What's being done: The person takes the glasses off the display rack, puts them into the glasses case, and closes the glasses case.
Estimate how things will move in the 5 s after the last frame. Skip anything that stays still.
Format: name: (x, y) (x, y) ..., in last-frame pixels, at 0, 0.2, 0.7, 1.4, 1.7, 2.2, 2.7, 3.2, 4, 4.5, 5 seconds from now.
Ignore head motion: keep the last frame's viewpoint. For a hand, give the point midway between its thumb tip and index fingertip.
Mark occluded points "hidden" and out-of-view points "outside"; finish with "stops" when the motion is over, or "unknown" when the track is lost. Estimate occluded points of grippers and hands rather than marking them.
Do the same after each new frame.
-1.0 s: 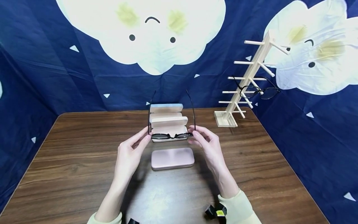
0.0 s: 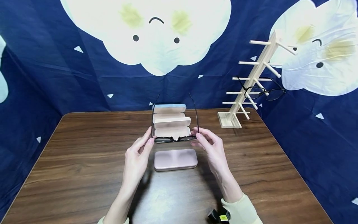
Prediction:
left hand: (146, 133) (147, 133) (149, 134) (150, 135) (150, 135) (152, 137) stops

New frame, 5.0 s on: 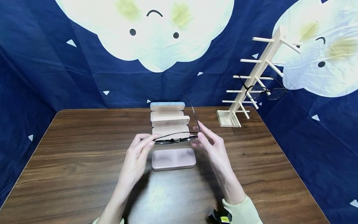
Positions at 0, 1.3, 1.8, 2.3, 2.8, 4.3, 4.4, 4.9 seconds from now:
black sunglasses: (176, 140) (175, 141) (175, 142) (175, 144) (174, 146) (173, 133) stops
left hand: (151, 139) (150, 139) (150, 140) (148, 140) (147, 142) (149, 129) stops
right hand: (193, 127) (190, 133) (190, 134) (189, 136) (187, 138) (184, 127) stops

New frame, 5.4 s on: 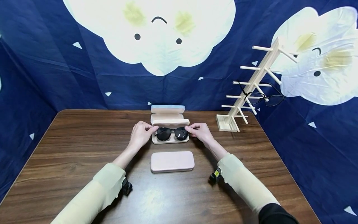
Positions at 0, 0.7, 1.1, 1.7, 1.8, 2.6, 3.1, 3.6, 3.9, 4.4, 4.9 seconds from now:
left hand: (150, 129) (151, 130) (151, 130) (150, 130) (150, 130) (149, 130) (149, 130) (149, 130) (149, 131) (148, 130) (142, 124)
right hand: (181, 129) (181, 130) (181, 130) (181, 130) (181, 130) (184, 129) (183, 131) (182, 129) (183, 131) (183, 131) (187, 123)

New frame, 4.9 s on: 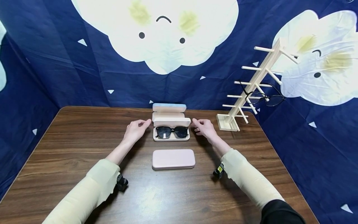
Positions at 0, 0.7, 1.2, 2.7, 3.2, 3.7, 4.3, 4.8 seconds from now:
left hand: (144, 122) (151, 122) (153, 124) (153, 126) (152, 126) (152, 128) (152, 129) (153, 133)
right hand: (188, 122) (183, 121) (181, 122) (181, 126) (181, 127) (180, 129) (180, 130) (179, 133)

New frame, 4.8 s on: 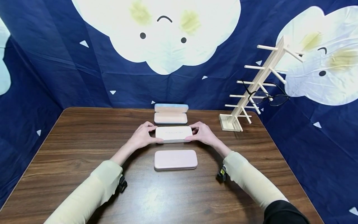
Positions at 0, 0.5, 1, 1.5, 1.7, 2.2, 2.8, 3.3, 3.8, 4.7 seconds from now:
white glasses case: (173, 134) (177, 137) (178, 143) (189, 151) stops
left hand: (154, 134) (154, 135) (155, 139) (157, 132) (164, 128) (181, 123) (199, 116) (212, 112) (224, 105) (241, 95)
right hand: (182, 133) (182, 136) (183, 139) (193, 131) (202, 129) (223, 126) (246, 119) (282, 105) (298, 94) (282, 96)

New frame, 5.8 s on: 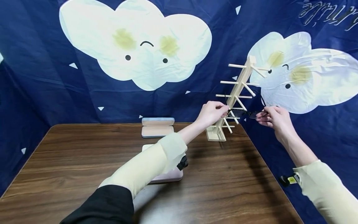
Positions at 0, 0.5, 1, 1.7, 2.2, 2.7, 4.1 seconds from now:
round thin-framed eyeglasses: (248, 114) (239, 121) (222, 126) (192, 131) (175, 136) (165, 144) (162, 152)
left hand: (224, 108) (216, 112) (199, 119) (167, 124) (150, 132) (140, 140) (134, 146)
right hand: (259, 110) (254, 117) (236, 122) (206, 125) (190, 131) (180, 137) (175, 146)

